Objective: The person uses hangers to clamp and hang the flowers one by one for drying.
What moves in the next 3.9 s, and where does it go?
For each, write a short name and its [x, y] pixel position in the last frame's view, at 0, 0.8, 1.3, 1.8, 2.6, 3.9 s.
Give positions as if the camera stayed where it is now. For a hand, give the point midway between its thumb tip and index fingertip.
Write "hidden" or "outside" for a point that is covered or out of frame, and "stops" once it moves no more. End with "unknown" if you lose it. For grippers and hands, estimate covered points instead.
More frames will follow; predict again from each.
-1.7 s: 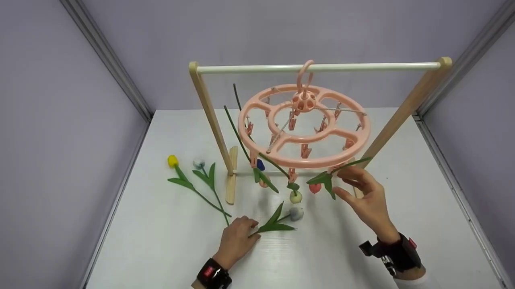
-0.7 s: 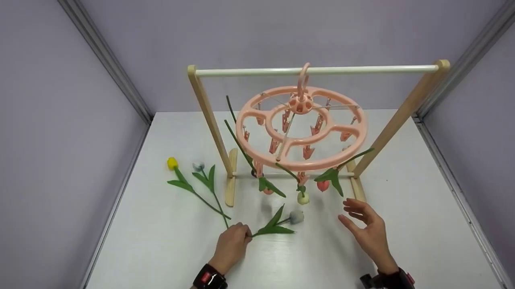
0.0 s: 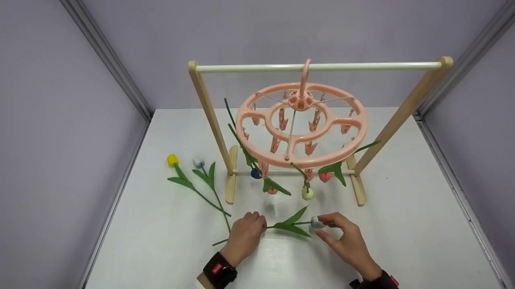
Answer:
light blue tulip: [282, 226] [291, 229] [294, 231] [308, 226] [316, 212] [304, 223]
left hand: [265, 225] [282, 226] [288, 230] [284, 230] [290, 212] [301, 202]
right hand: [317, 223] [292, 231] [294, 231] [308, 225] [313, 211] [301, 210]

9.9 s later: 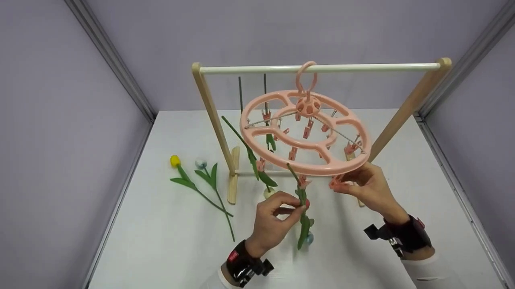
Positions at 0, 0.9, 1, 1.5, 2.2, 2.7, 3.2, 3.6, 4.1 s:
light blue tulip: hidden [305, 209] [305, 209] [305, 207] [305, 204] [306, 203] [312, 199] [317, 194] [325, 195]

